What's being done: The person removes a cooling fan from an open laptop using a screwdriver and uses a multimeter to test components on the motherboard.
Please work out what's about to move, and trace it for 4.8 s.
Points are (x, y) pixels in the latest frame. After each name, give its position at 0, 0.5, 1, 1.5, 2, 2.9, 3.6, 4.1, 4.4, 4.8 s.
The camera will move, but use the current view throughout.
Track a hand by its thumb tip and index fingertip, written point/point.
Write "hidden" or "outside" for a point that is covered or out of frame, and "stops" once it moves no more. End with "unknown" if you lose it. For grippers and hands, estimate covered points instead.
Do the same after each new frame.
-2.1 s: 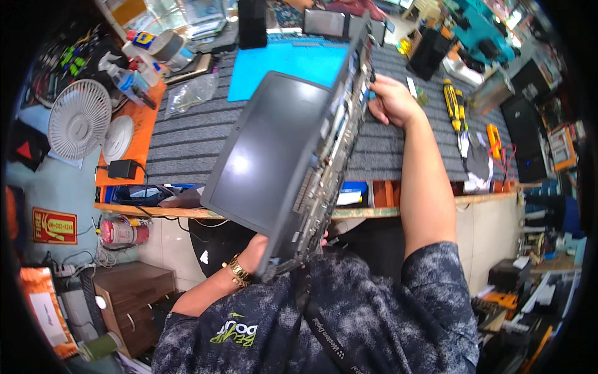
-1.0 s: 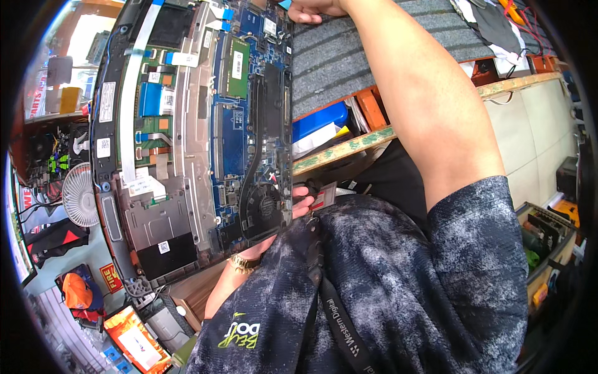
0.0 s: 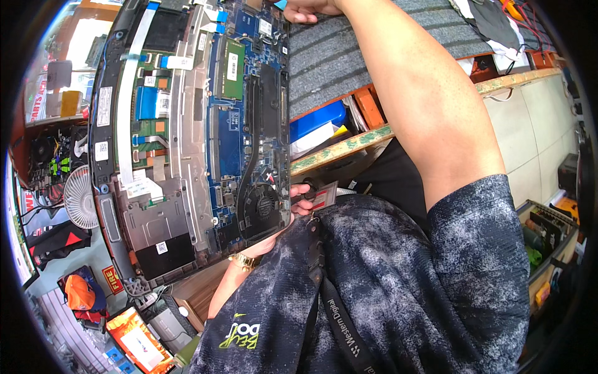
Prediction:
open laptop with exposed motherboard: (194, 134) (195, 134) (196, 135) (193, 135) (200, 132) (208, 131) (217, 126) (234, 123) (214, 133) (209, 135)
left hand: (294, 218)/(296, 184) (295, 209)/(299, 193) (296, 208)/(300, 193) (271, 208)/(277, 196) (217, 242)/(222, 237) (233, 265)/(206, 227) (204, 220)/(216, 224) (224, 212)/(236, 223) (264, 229)/(245, 223) (290, 219)/(274, 206)
right hand: outside/(252, 12) outside/(252, 11) outside/(251, 12) outside/(251, 12) outside/(256, 8) outside/(267, 9) (248, 6)/(271, 7) outside (267, 147)/(252, 140) (316, 183)/(284, 179)

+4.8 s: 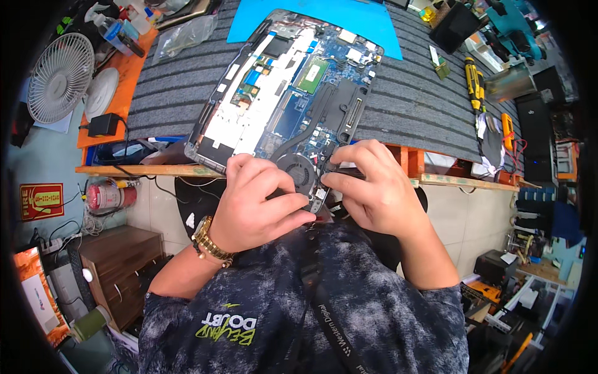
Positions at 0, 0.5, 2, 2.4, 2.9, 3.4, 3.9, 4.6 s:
open laptop with exposed motherboard: (287, 103) (298, 90) stops
yellow and black electric screwdriver: (473, 84) (473, 84) (493, 103) (495, 150) (470, 180) (457, 179) (449, 173) (450, 170)
left hand: (303, 219)/(300, 202) (335, 204)/(340, 177) (337, 201)/(349, 168) (331, 199)/(346, 170) (332, 196)/(350, 167) stops
right hand: (345, 196)/(327, 181) (467, 107)/(476, 99) (497, 98)/(485, 101) (518, 143)/(487, 125) (439, 168)/(461, 149) (408, 163)/(440, 148) (387, 156)/(418, 137) (397, 157)/(425, 138)

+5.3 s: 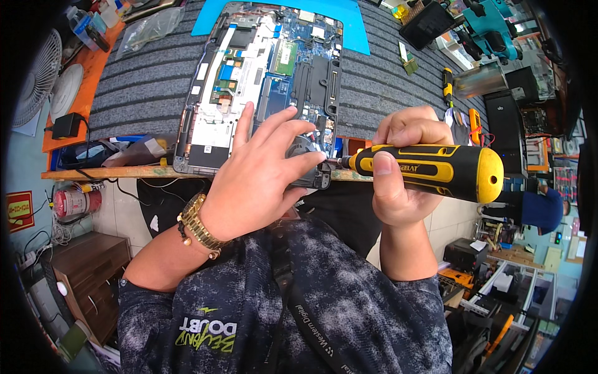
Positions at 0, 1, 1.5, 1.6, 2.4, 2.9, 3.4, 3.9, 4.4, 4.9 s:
yellow and black electric screwdriver: (425, 169) (438, 180) (470, 160) (466, 131) (423, 103) (428, 99) stops
gray and white cloth: (458, 124) (458, 124) (458, 124) (458, 124) (458, 124) (458, 124) (458, 124) (458, 124) (449, 133) (446, 132)
small metal bracket: hidden (323, 170) (355, 110) (360, 100) (391, 41) stops
right hand: (368, 155)/(399, 134) (428, 172)/(439, 148) (491, 154)/(477, 135) (484, 118)/(468, 110) (424, 84)/(422, 89) (422, 93)/(437, 82) (318, 154)/(322, 141) (438, 110)/(445, 106) (446, 112)/(455, 110) (458, 101)/(469, 100)

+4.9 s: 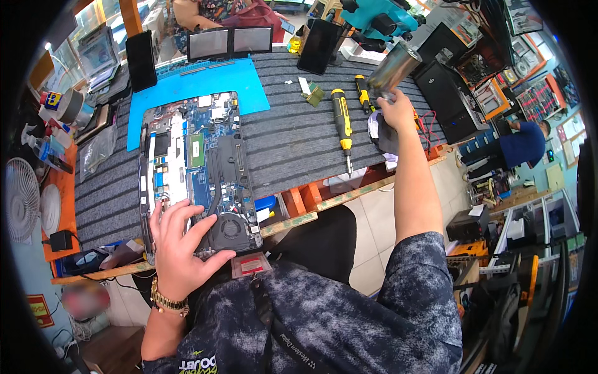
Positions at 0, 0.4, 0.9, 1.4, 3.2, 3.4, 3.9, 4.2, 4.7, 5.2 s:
gray and white cloth: (384, 134) (390, 136) (391, 133) (393, 141) (372, 143) stops
right hand: (383, 99)/(394, 92) (385, 135)/(395, 129) (391, 128)/(390, 111) (383, 112)/(391, 110) (255, 195)/(255, 196) (255, 198)/(253, 197) (249, 198)/(249, 201) (249, 194)/(249, 200) (247, 192)/(249, 198) (246, 190)/(249, 196)

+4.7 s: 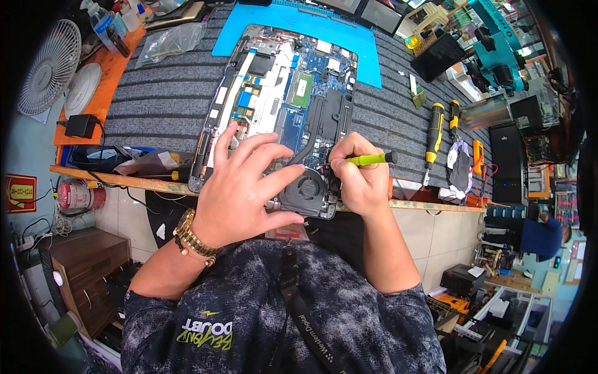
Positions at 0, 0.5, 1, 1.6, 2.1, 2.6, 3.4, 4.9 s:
small green precision screwdriver: (363, 160) (363, 157) (363, 156) (410, 172) (367, 178) (361, 178) (354, 179) (354, 179)
right hand: (337, 157)/(336, 164) (336, 155)/(336, 163) (337, 154)/(336, 163) (386, 164)/(384, 153) (363, 181)/(360, 166) (349, 189)/(350, 187) (347, 181)/(347, 173) (344, 183)/(343, 176)

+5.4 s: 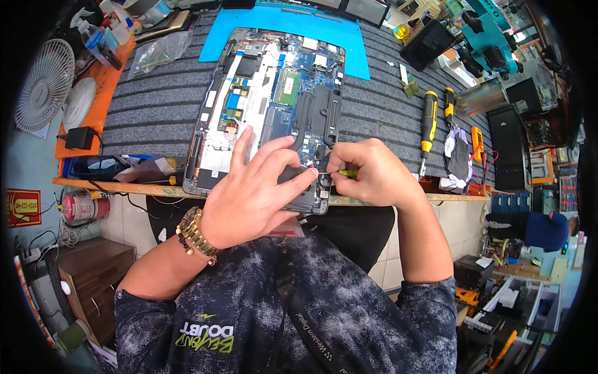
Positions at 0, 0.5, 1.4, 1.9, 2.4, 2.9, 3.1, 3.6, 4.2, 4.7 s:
small green precision screwdriver: (348, 173) (349, 174) (361, 181) (368, 175) (368, 175) (360, 172) (359, 172) (367, 175) (376, 210) (371, 200)
small power jack with cable: (324, 193) (324, 193) (324, 193) (324, 193) (324, 192) (325, 192) (324, 191) (331, 196) (341, 204) (339, 204)
left hand: (285, 215)/(315, 176) (286, 216)/(316, 179) (300, 170)/(309, 161) (305, 167)/(309, 160) (309, 170)/(309, 167) (312, 171)/(313, 166) (312, 175)/(314, 168) (296, 180)/(297, 176) (296, 200)/(294, 198) (302, 199)/(305, 192)
right hand: (337, 176)/(338, 171) (339, 179)/(339, 174) (343, 188)/(345, 177) (346, 178)/(348, 169) (348, 177)/(349, 168) (332, 182)/(336, 166) (330, 183)/(335, 165) (343, 179)/(343, 167) (329, 214)/(339, 193) (339, 207)/(338, 196)

